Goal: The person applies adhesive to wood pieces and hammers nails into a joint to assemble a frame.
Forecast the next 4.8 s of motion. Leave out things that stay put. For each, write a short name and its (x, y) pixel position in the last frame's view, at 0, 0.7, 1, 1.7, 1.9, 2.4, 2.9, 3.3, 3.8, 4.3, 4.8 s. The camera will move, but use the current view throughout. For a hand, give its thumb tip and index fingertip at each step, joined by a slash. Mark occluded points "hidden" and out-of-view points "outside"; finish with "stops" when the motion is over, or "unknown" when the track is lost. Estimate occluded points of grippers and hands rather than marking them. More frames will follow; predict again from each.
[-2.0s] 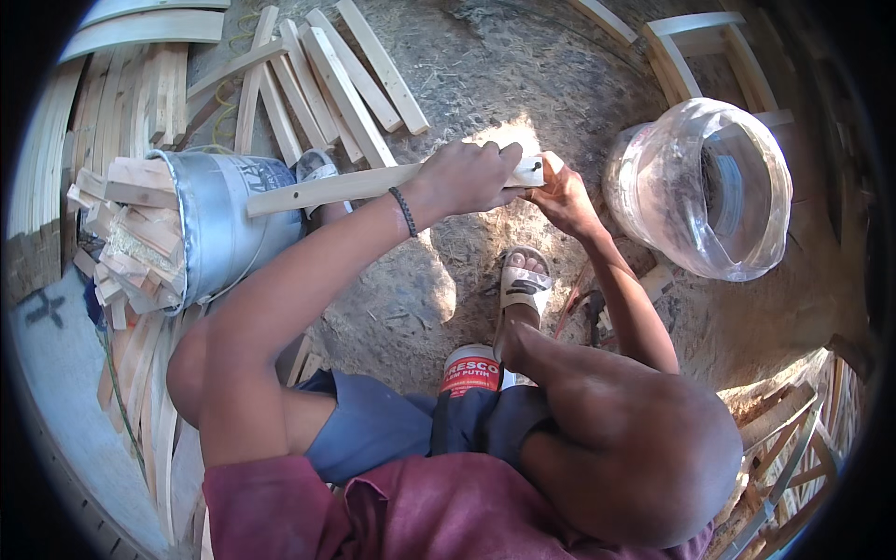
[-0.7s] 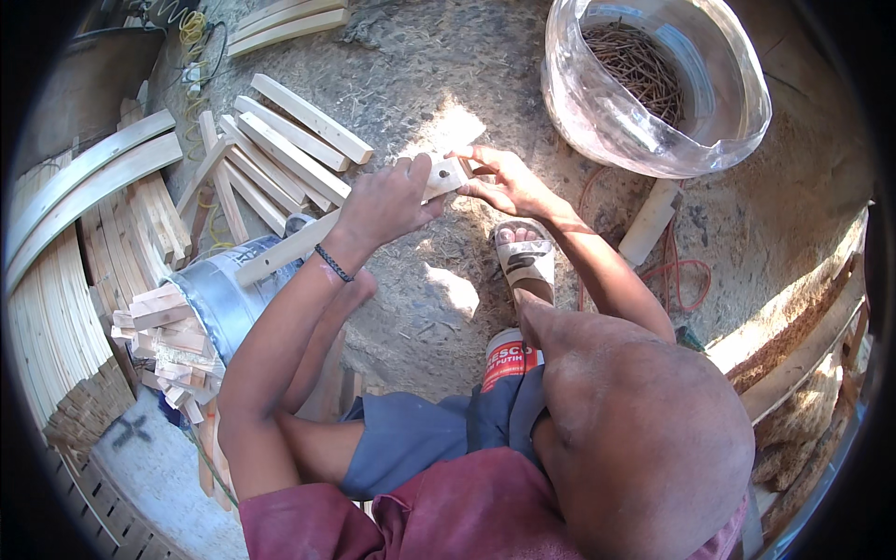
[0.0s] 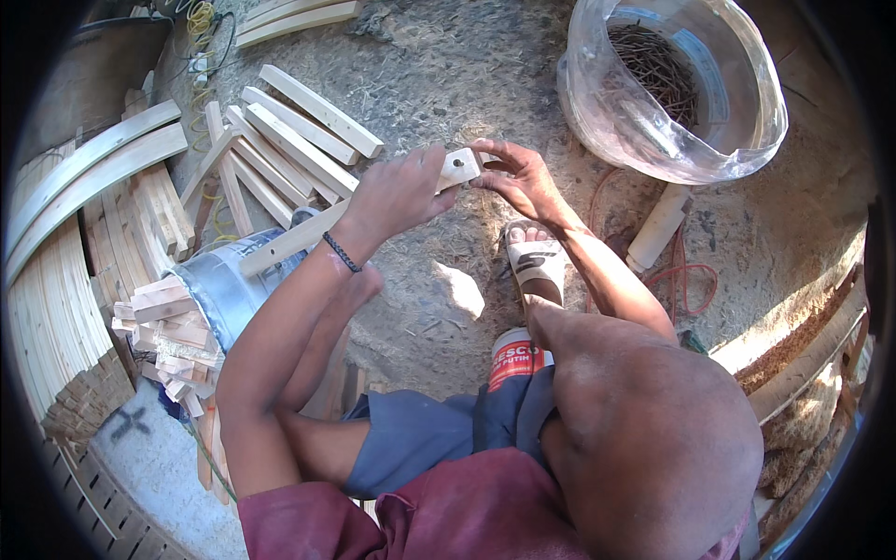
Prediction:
short wooden slat: (483, 164) (484, 168) (483, 166) (483, 163) (485, 202) (486, 203) stops

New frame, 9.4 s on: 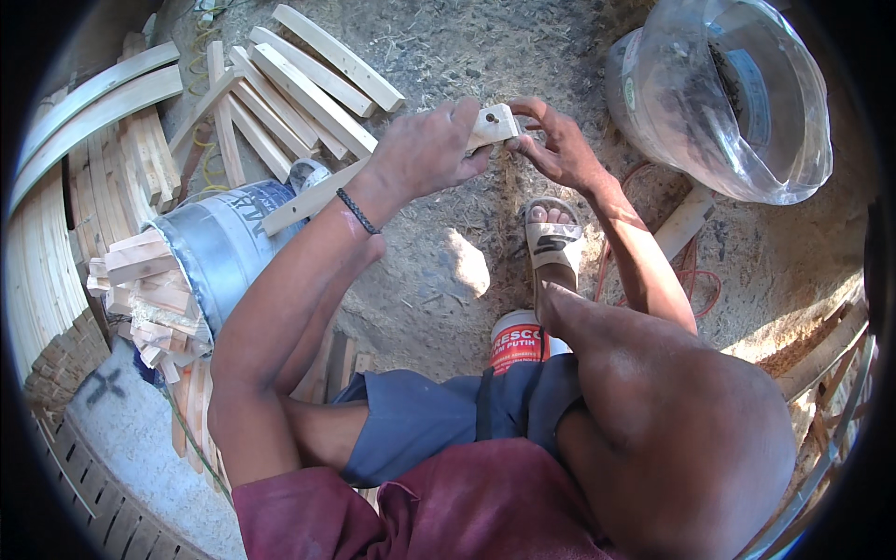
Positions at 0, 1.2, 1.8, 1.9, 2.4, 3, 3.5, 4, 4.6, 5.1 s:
long wooden slat with drilled holes: (358, 175) (338, 183) (343, 174) (346, 168) (340, 174) (352, 171) (352, 178) (330, 172) (351, 167) (367, 159)
short wooden slat: (511, 179) (517, 131) (518, 130) (521, 127) (506, 133) (516, 132) (523, 140) (517, 106) (517, 157) (526, 157)
left hand: (482, 148)/(460, 122) (473, 151)/(448, 120) (480, 153)/(455, 122) (483, 151)/(457, 119) (476, 152)/(447, 124) (487, 151)/(460, 123) (479, 158)/(455, 133) (477, 134)/(447, 104) (491, 135)/(463, 104) (499, 136)/(473, 107)
right hand: (508, 143)/(508, 105) (498, 144)/(492, 104) (504, 144)/(496, 106) (505, 141)/(498, 104) (491, 145)/(487, 111) (506, 142)/(498, 111) (507, 158)/(501, 117) (504, 124)/(489, 91) (513, 131)/(502, 94) (523, 127)/(511, 94)

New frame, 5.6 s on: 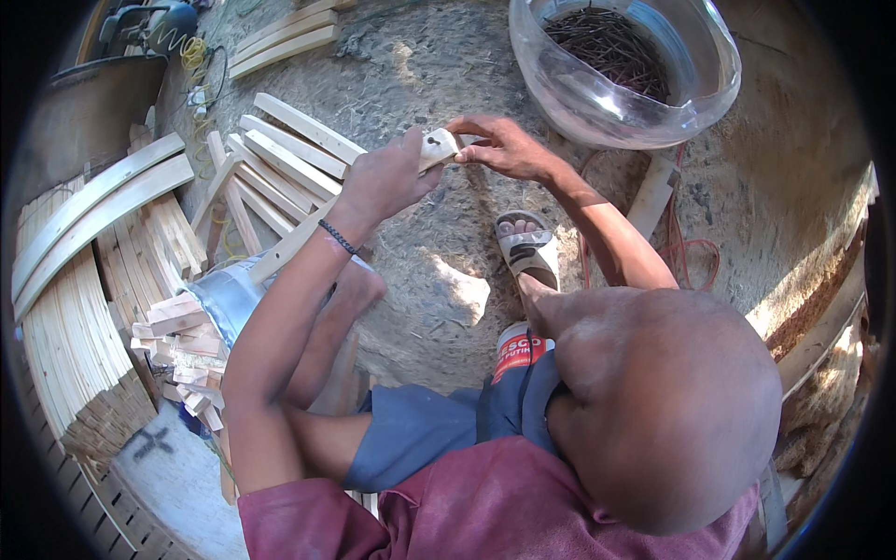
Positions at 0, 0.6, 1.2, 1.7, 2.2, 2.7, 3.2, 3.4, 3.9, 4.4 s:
long wooden slat with drilled holes: (328, 211) (312, 214) (310, 210) (312, 206) (314, 209) (312, 210) (296, 224) (410, 154) (419, 153) (322, 205)
right hand: (457, 157)/(442, 129) (454, 163)/(439, 129) (450, 165)/(439, 132) (449, 162)/(440, 132) (454, 160)/(441, 130) (451, 160)/(441, 134) (442, 165)/(437, 133) (441, 166)/(436, 135) (448, 161)/(438, 134) (451, 162)/(441, 134)

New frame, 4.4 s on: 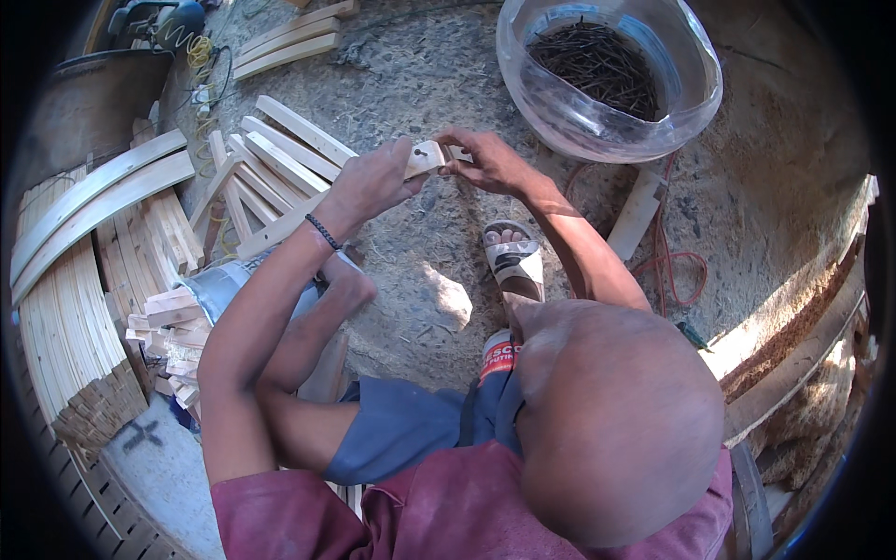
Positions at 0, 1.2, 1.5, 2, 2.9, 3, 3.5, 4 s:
short wooden slat: (455, 154) (456, 152) (457, 152) (459, 153) (461, 161) (458, 161) (454, 184) (451, 189)
claw hammer: hidden hidden hidden hidden (612, 282) (613, 280) (612, 262) (501, 169)
right hand: (441, 171)/(433, 144) (443, 167)/(436, 137) (444, 168)/(438, 136) (447, 169)/(438, 136) (607, 293)/(616, 276) (609, 292)/(618, 274) (604, 297)/(610, 281) (526, 217)/(526, 192)

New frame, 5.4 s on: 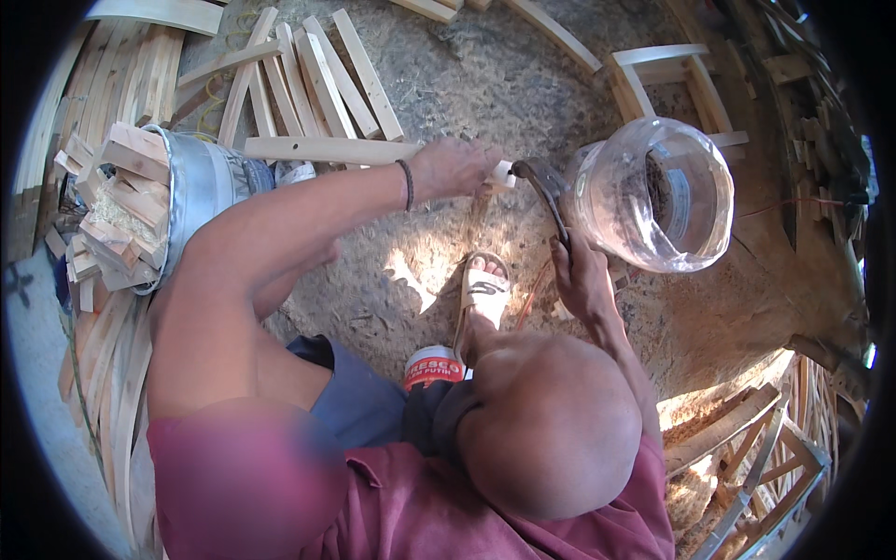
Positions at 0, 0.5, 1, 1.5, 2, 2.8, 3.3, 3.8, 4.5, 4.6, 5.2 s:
long wooden slat with drilled holes: (375, 153) (377, 150) (376, 152) (376, 153) (375, 156) (314, 184) (237, 279) (236, 301) (318, 221) (364, 134) (434, 31)
short wooden slat: (483, 200) (482, 205) (480, 205) (481, 204) (479, 203) (530, 115) (537, 76) (465, 148) (568, 110) (657, 86) (755, 141)
claw hammer: (556, 213) (554, 212) (566, 210) (694, 271) (598, 210) (525, 304) stops
left hand: (484, 182)/(475, 155) (487, 179)/(481, 159) (486, 180)/(478, 159) (485, 182)/(478, 161) (478, 182)/(473, 163) (468, 119)/(437, 38) (226, 44)/(364, 34) outside/(320, 52) (334, 7)/outside (298, 60)/outside (244, 186)/(272, 145)
right hand: (559, 240)/(558, 247) (570, 240)/(571, 244) (568, 246)/(565, 245) (614, 256)/(601, 250) (566, 249)/(566, 240) (564, 273)/(569, 260) (552, 181)/(629, 13) (514, 177)/(539, 126) (613, 141)/(645, 112) (669, 137)/(702, 113) (713, 130)/(714, 108)

